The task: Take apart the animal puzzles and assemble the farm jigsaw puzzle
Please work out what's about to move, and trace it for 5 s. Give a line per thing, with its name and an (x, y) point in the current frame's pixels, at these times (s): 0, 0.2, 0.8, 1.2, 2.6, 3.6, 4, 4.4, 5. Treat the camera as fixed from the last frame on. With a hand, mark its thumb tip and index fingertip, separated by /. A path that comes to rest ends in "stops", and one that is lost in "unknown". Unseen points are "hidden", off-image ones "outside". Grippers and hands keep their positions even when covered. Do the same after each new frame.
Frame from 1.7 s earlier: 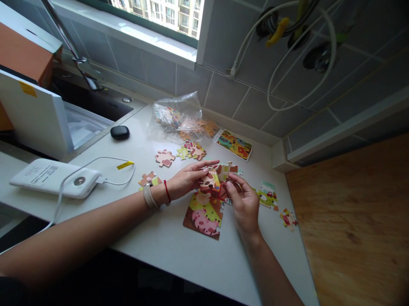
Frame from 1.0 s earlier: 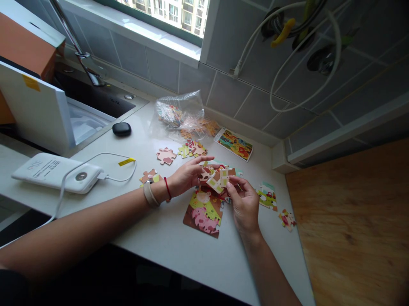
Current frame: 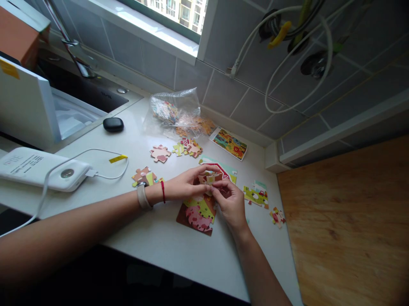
small stack of jigsaw pieces: (210, 178) (211, 179) (226, 178) (225, 176) (228, 174) stops
red barn jigsaw piece: (187, 144) (187, 144) (187, 144) (187, 144) (189, 145) (191, 139) (213, 174) (211, 183) (211, 169)
left hand: (214, 188)/(223, 174) (216, 189)/(224, 172) (200, 172)/(206, 168) (192, 161)/(192, 149) (187, 152)/(191, 140) (194, 145)/(184, 147) (213, 186)/(203, 182) (213, 179)/(213, 174) (206, 172)/(207, 168)
right hand: (210, 186)/(213, 186) (214, 185)/(216, 186) (220, 181)/(222, 173) (221, 181)/(221, 172) (221, 182)/(218, 177) (220, 182)/(217, 178) (210, 190)/(207, 189) (210, 195)/(209, 197) (217, 184)/(216, 182)

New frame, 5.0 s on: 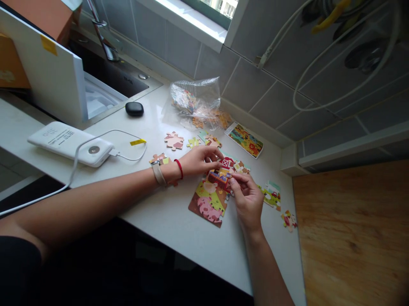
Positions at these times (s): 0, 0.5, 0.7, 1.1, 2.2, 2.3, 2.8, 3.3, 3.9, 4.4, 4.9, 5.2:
left hand: (222, 165)/(223, 162) (216, 161)/(217, 160) (217, 161)/(217, 161) (215, 166)/(216, 164) (218, 172)/(220, 171) (218, 172)/(219, 171) (218, 171)/(219, 170) (219, 169)/(220, 170) (218, 168)/(221, 167) stops
right hand: (233, 178)/(231, 176) (230, 178)/(226, 176) (220, 182)/(216, 176) (219, 183)/(215, 174) (220, 183)/(215, 175) (218, 183)/(215, 175) (218, 183)/(215, 176) (219, 180)/(214, 176) (220, 187)/(213, 183) (218, 208)/(210, 207) (241, 234)/(229, 230) (234, 239)/(220, 237)

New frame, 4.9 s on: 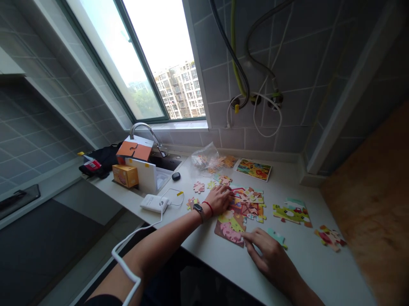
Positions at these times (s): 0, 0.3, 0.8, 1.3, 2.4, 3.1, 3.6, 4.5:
teal overalls jigsaw piece: hidden hidden hidden hidden hidden (205, 215) (205, 215) (257, 220)
brown and lime jigsaw piece: (193, 202) (193, 202) (193, 202) (197, 207) (205, 218) (193, 205) stops
left hand: (229, 200)/(233, 195) (229, 199)/(233, 195) (227, 202)/(232, 199) (198, 212)/(194, 197) (204, 226)/(204, 215) (192, 210)/(193, 207) (203, 220)/(201, 213) (252, 216)/(251, 215)
right hand: (247, 240)/(236, 237) (243, 246)/(233, 245) (243, 249)/(234, 244) (243, 247)/(234, 244) (242, 248)/(233, 246) (241, 247)/(233, 247) (241, 248)/(234, 247) (266, 223)/(263, 217)

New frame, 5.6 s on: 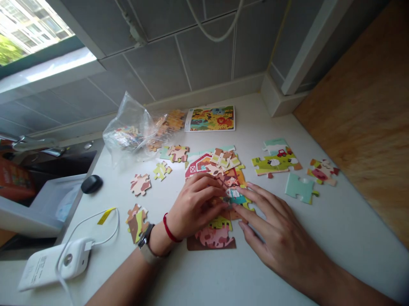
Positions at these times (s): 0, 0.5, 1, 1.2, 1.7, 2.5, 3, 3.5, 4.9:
mint green jigsaw piece: (300, 188) (300, 188) (300, 188) (300, 188) (300, 188) (300, 188) (300, 188) (300, 188) (301, 197)
left hand: (228, 205)/(230, 197) (232, 213)/(232, 200) (227, 201)/(230, 197) (226, 200)/(230, 197) (224, 199)/(231, 196) (225, 199)/(230, 196) (225, 199)/(230, 196) (224, 198)/(227, 196) (215, 191)/(218, 192)
right hand: (246, 219)/(232, 206) (245, 220)/(232, 207) (245, 219)/(231, 206) (245, 219)/(231, 205) (246, 220)/(231, 205) (246, 219)/(231, 205) (244, 220)/(232, 208) (243, 222)/(231, 209) (290, 209)/(286, 191)

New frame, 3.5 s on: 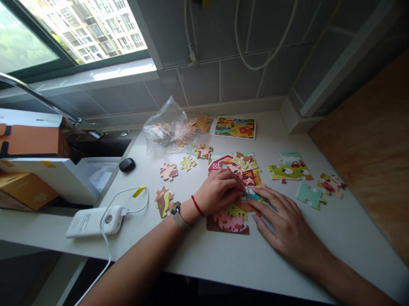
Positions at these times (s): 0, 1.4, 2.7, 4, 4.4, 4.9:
mint green jigsaw piece: (309, 195) (309, 205) (269, 198) (230, 163) (230, 166) (282, 144)
left hand: (244, 191)/(246, 191) (237, 184)/(238, 186) (237, 185)/(238, 186) (226, 166)/(226, 175) (223, 165)/(218, 178) (230, 177)/(234, 175)
right hand: (257, 213)/(248, 202) (300, 210)/(297, 196) (271, 207)/(254, 198) (234, 171)/(239, 167) (236, 171)/(238, 167) (291, 147)/(293, 147)

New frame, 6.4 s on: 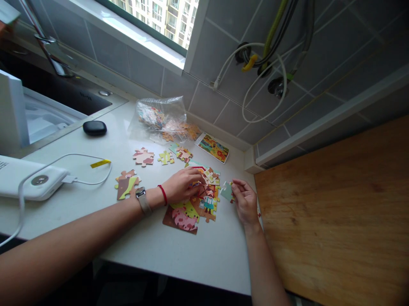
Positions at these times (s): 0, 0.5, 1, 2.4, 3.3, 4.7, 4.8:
mint green jigsaw piece: (228, 191) (210, 203) (208, 200) (231, 183) stops
left hand: (202, 186)/(205, 188) (205, 200)/(206, 196) (203, 196)/(203, 194) (206, 194)/(202, 197) (206, 194)/(202, 197) (205, 192)/(202, 195) (204, 189)/(201, 193)
right hand: (232, 184)/(233, 181) (212, 197)/(215, 185) (212, 195)/(213, 187) (232, 180)/(232, 179) (232, 185)/(231, 181) (209, 183)/(209, 174) (210, 184)/(209, 175)

